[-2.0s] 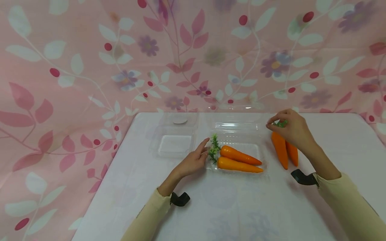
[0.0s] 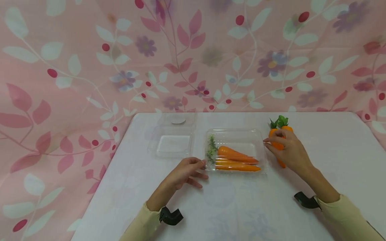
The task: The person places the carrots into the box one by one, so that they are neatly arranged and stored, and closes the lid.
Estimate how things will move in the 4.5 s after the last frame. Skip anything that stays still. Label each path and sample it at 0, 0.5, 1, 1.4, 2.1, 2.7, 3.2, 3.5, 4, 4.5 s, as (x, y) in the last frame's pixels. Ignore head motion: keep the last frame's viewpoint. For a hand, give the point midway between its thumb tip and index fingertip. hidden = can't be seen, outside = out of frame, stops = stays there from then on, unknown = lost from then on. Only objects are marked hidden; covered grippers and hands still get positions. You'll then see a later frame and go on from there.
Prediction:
right hand: (266, 146) (266, 148) (271, 155) (268, 167) (266, 173) (266, 174) (265, 172) (265, 170) (265, 171) (264, 167)

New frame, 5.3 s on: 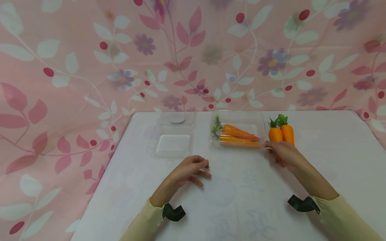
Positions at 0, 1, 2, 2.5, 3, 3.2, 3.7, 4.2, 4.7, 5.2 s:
left hand: (207, 164) (209, 166) (206, 166) (195, 157) (169, 145) (158, 142) (144, 140) (140, 141) (146, 141) (147, 141)

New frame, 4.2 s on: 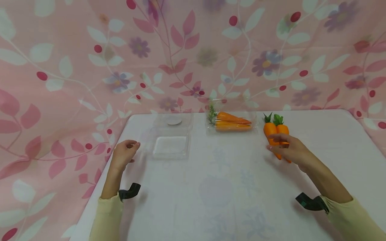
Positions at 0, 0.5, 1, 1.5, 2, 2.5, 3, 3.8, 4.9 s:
clear plastic clamshell box with round label: (171, 137) (171, 137) (172, 136) (172, 137) (174, 141) (175, 147) (179, 156) (195, 167) (220, 169)
left hand: (136, 144) (143, 143) (144, 144) (145, 147) (148, 152) (147, 161) (147, 171) (161, 182) (190, 186)

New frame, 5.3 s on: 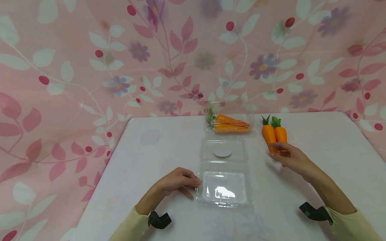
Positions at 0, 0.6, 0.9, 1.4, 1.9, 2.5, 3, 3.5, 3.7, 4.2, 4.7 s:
right hand: (269, 151) (271, 150) (273, 149) (280, 144) (283, 138) (285, 142) (285, 144) (289, 143) (291, 143) (289, 142) (279, 146)

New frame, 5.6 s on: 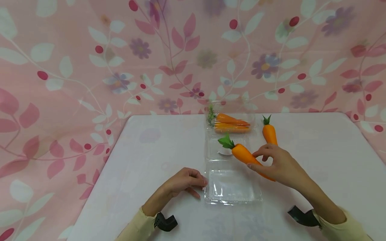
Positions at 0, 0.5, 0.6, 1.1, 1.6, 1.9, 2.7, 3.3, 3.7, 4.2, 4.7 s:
orange toy carrot with green leaves: (249, 159) (235, 170) (234, 171) (228, 179) (228, 185) (227, 188) (226, 189) (229, 185) stops
right hand: (249, 163) (236, 176) (235, 177) (229, 184) (228, 190) (227, 192) (227, 193) (233, 183) (239, 174) (251, 160) (261, 150)

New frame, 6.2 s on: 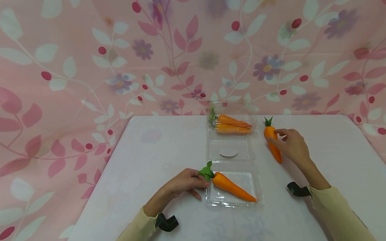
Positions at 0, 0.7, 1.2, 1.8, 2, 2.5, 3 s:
orange toy carrot with green leaves: (273, 142) (275, 142) (276, 143) (280, 144) (282, 145) (276, 147) (268, 150)
right hand: (271, 137) (276, 141) (277, 144) (281, 144) (283, 145) (277, 148) (268, 151)

